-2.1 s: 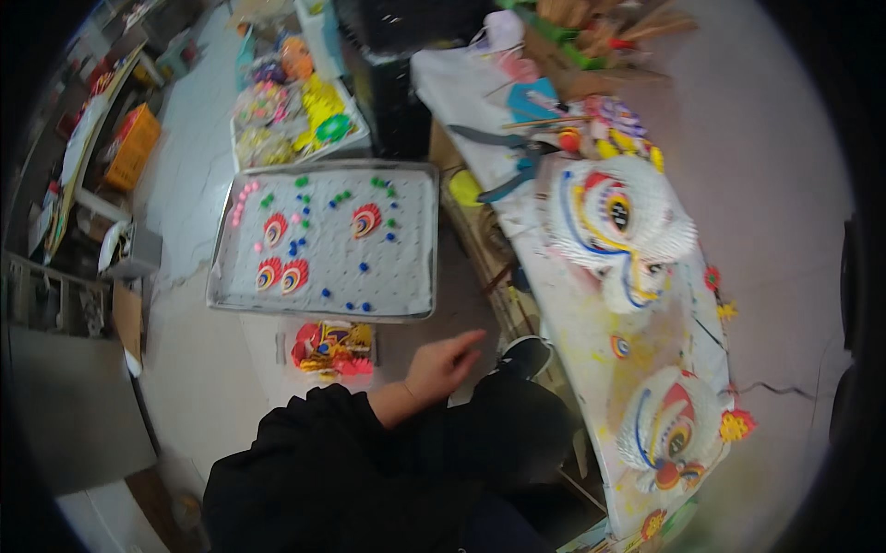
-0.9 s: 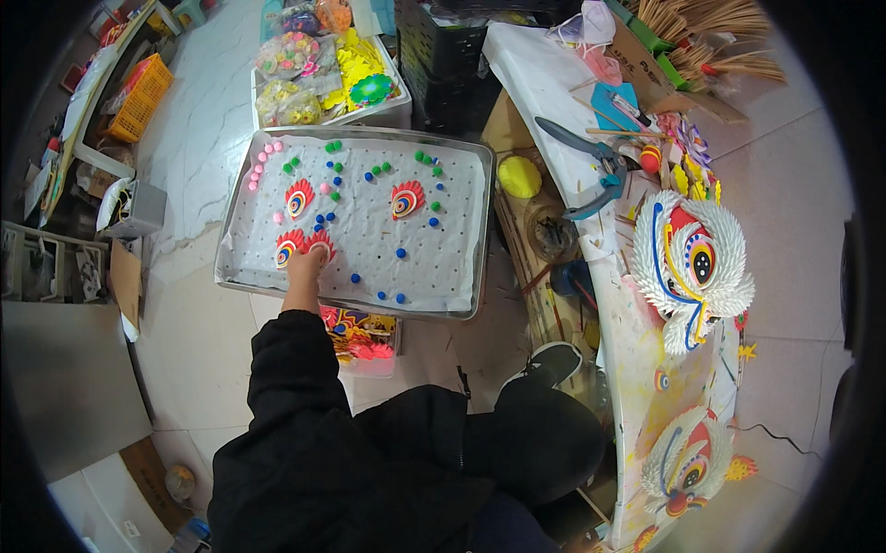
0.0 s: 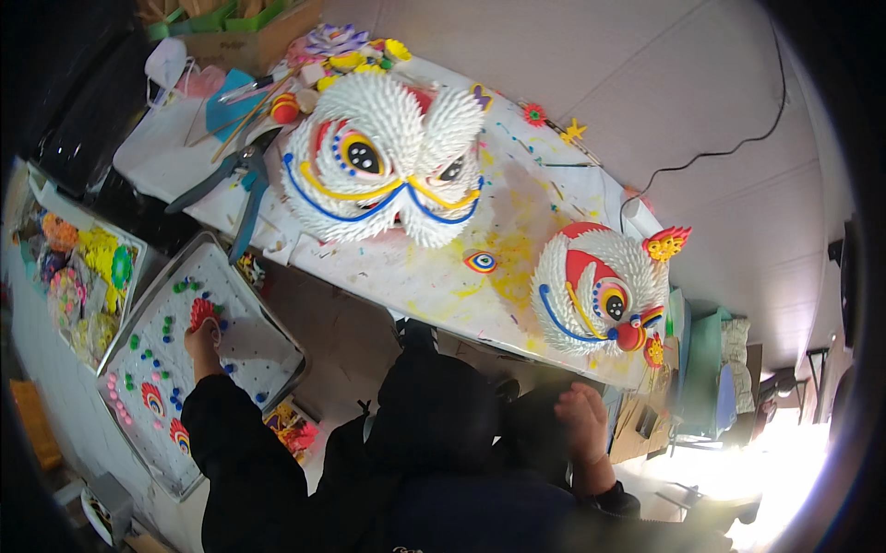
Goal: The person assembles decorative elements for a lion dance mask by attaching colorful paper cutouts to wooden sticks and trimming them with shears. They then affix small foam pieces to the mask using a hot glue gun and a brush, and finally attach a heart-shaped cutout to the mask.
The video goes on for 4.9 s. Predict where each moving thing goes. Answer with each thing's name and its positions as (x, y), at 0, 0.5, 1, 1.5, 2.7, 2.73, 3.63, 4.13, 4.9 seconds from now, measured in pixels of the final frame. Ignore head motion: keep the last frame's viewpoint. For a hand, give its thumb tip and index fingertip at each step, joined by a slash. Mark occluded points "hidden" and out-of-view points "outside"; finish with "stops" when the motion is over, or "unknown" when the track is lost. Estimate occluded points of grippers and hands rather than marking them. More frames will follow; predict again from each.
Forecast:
red flame ornament with coloured rings: (206, 324) (207, 327) (189, 333) (609, 435) (561, 332) (561, 333) (617, 364) (683, 392) (711, 391)
red flame ornament with coloured rings: (204, 311) (201, 312) (182, 317) (590, 395) (615, 332) stops
white lion mask with red nose and crown: (602, 293) (599, 288) (601, 248) stops
left hand: (208, 319)/(204, 323) (203, 318)/(198, 323) (185, 324)/(183, 322) (500, 434)/(507, 413) (510, 310)/(466, 272) (511, 310)/(467, 271) (540, 340)/(528, 322) (603, 404)/(595, 364) (658, 378)/(650, 360)
right hand: (578, 397)/(574, 386) (602, 353)/(586, 334) (577, 353)/(555, 328) (566, 425)/(548, 380) (636, 372)/(638, 366) (634, 371)/(637, 365) (633, 365)/(635, 362) (662, 372)/(665, 369) (620, 434)/(617, 417)

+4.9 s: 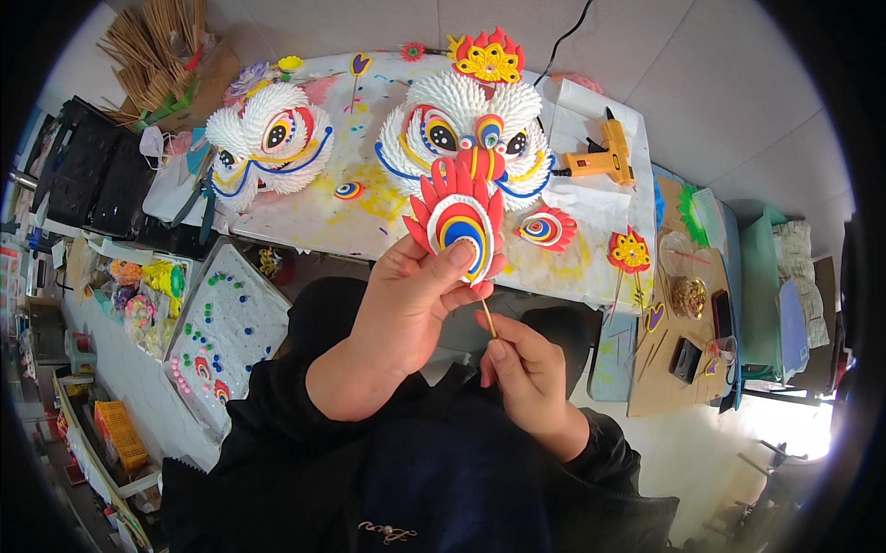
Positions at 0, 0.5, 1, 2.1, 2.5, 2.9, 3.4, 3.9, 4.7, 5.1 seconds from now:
red flame ornament with coloured rings: (458, 225) (470, 232) (473, 235) (476, 241) (480, 244) (482, 246) (487, 251) (493, 245) (491, 258) (498, 268)
thin wooden stick: (489, 318) (494, 325) (496, 325) (499, 329) (499, 329) (500, 329) (501, 331) (497, 321) (493, 335) (496, 342)
left hand: (460, 242)/(473, 226) (479, 255)/(483, 229) (482, 261)/(487, 228) (488, 268)/(491, 233) (491, 274)/(493, 238) (493, 274)/(492, 239) (498, 282)/(504, 256) (500, 269)/(509, 241) (507, 281)/(517, 255) (509, 291)/(522, 271)
right hand: (491, 344)/(476, 316) (495, 346)/(482, 318) (497, 347)/(484, 319) (500, 350)/(486, 320) (499, 352)/(488, 321) (500, 351)/(489, 320) (500, 351)/(486, 326) (498, 342)/(482, 315) (497, 357)/(479, 348) (502, 359)/(480, 351)

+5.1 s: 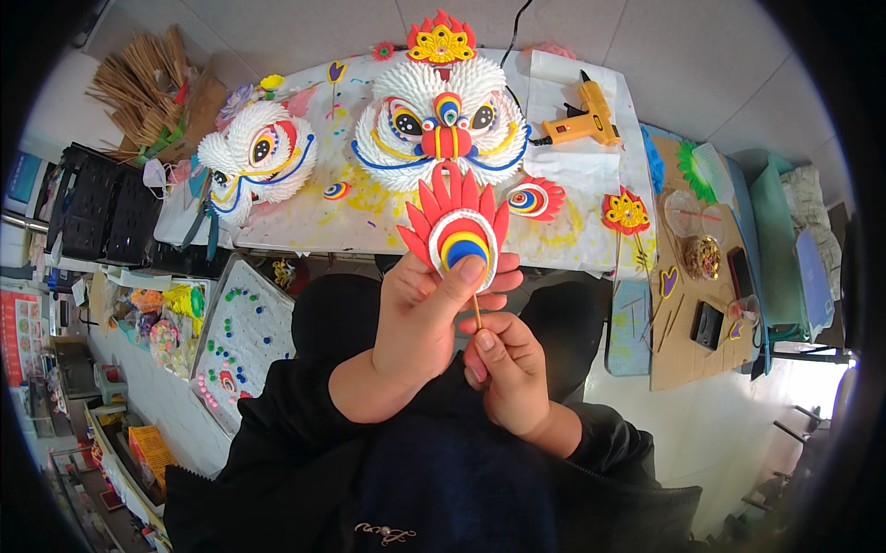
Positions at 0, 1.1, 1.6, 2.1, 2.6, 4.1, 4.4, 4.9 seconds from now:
red flame ornament with coloured rings: (460, 236) (464, 251) (460, 254) (433, 254) (350, 220) stops
red flame ornament with coloured rings: (534, 199) (534, 199) (534, 199) (534, 199) (534, 199) (529, 212) (539, 216) (547, 219)
thin wooden stick: (478, 315) (477, 317) (468, 321) (436, 315) (395, 246) hidden (404, 240) (404, 240)
left hand: (470, 256)/(489, 237) (479, 275)/(494, 261) (470, 280)/(481, 259) (434, 275)/(450, 258) (294, 275)/(283, 245) (515, 219)/(500, 206) (532, 228)/(513, 215) (540, 232)/(520, 225)
right hand: (485, 332)/(463, 326) (483, 320)/(464, 314) (476, 328)/(456, 325) (447, 314)/(431, 316) (427, 255)/(424, 249) (659, 252)/(663, 249) (663, 247)/(663, 245) (707, 270)/(703, 270)

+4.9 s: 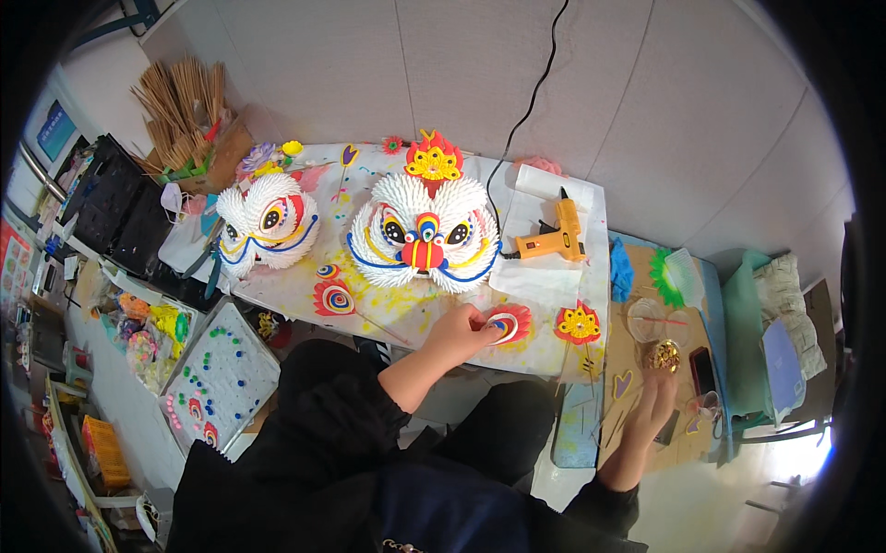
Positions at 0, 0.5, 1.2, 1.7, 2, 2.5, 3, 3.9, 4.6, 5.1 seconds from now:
red flame ornament with coloured rings: (505, 325) (503, 357) (460, 374) (425, 340) (426, 346) (430, 350) (436, 356) (452, 363) (457, 369) (462, 376)
thin wooden stick: hidden (513, 401) (496, 410) (454, 403) (450, 403) (452, 405) (451, 412) (458, 413) (457, 418) (460, 425)
left hand: (497, 335)/(482, 327) (496, 382)/(495, 338) (464, 395)/(472, 379) (426, 348)/(445, 335) (438, 360)/(449, 345) (445, 369)/(453, 352) (446, 377)/(460, 362) (460, 385)/(473, 372) (470, 394)/(478, 379) (470, 403)/(483, 388)
right hand: (651, 376)/(648, 375) (535, 363)/(526, 357) (525, 361)/(500, 355) (455, 421)/(445, 397) (450, 422)/(439, 400) (453, 422)/(441, 400) (453, 427)/(434, 419) (458, 426)/(442, 409) (455, 431)/(440, 422) (459, 435)/(443, 426)

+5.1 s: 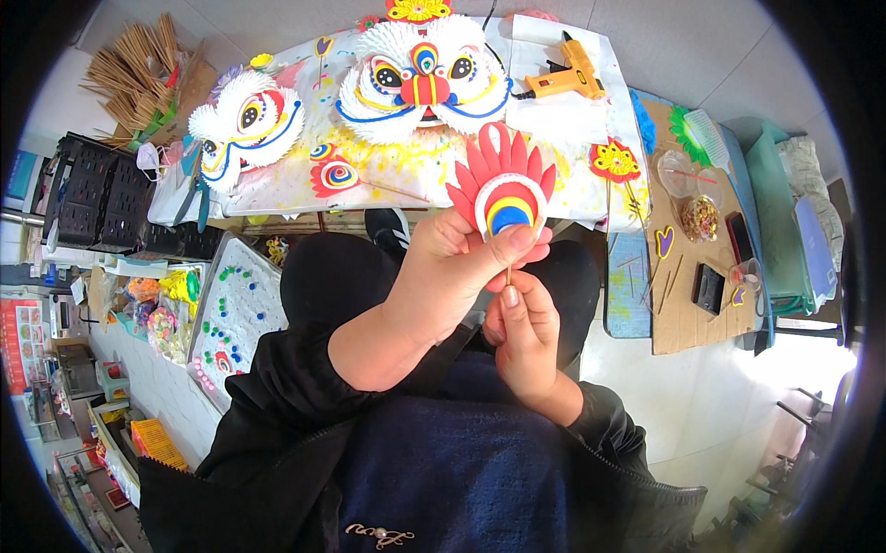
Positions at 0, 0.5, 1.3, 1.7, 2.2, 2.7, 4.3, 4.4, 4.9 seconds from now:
red flame ornament with coloured rings: (505, 194) (512, 208) (505, 217) (491, 208) (479, 178) (496, 186) (473, 122) (478, 124) (454, 135)
thin wooden stick: (509, 276) (512, 286) (511, 287) (502, 274) (488, 246) (500, 250) (504, 226) (506, 227) (482, 221)
left hand: (523, 230)/(532, 216) (529, 241)/(537, 232) (520, 248)/(530, 235) (506, 234)/(515, 223) (495, 203)/(503, 193) (510, 213)/(516, 203) (476, 143)/(477, 132) (480, 147)/(482, 134) (466, 166)/(471, 146)
right hand: (511, 290)/(490, 282) (512, 291)/(492, 275) (510, 288)/(493, 274) (501, 271)/(484, 264) (491, 251)/(473, 250) (499, 252)/(483, 248) (650, 279)/(646, 281) (650, 281)/(646, 283) (658, 279)/(649, 282)

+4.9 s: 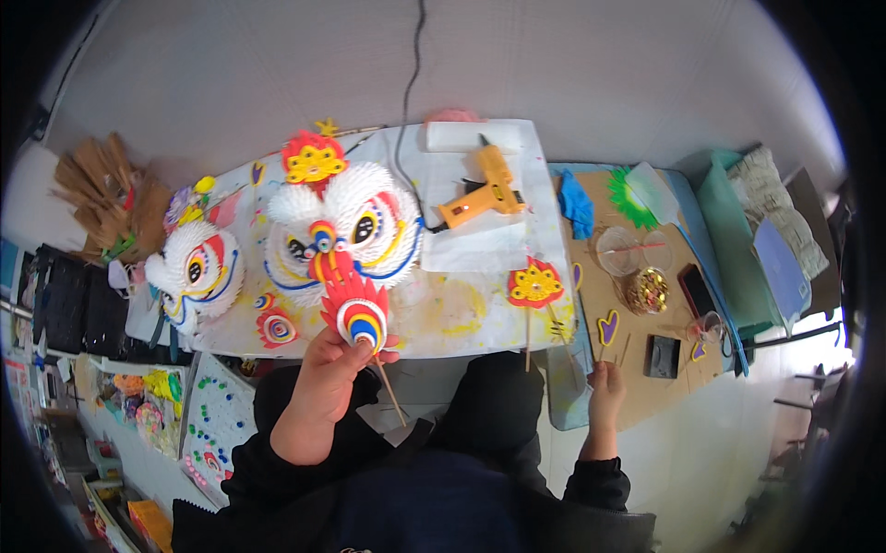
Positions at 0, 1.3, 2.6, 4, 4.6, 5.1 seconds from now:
red flame ornament with coloured rings: (359, 314) (378, 364) (162, 442) (272, 440) (527, 438) (445, 231)
teal-handled shears: (167, 317) (167, 317) (167, 317) (309, 369) (547, 382) (499, 460)
thin wooden stick: (390, 393) hidden hidden (279, 506) (462, 505) (467, 387)
left hand: (370, 346)/(377, 318) (385, 397)/(394, 367) (166, 449)/(167, 437) (264, 482)/(292, 426) (501, 480)/(526, 418) (460, 297)/(475, 250)
right hand: (603, 365)/(596, 369) (570, 388)/(562, 397) (170, 334)/(173, 333) (360, 495)/(314, 425) (512, 481)/(489, 416) (514, 515)/(471, 469)

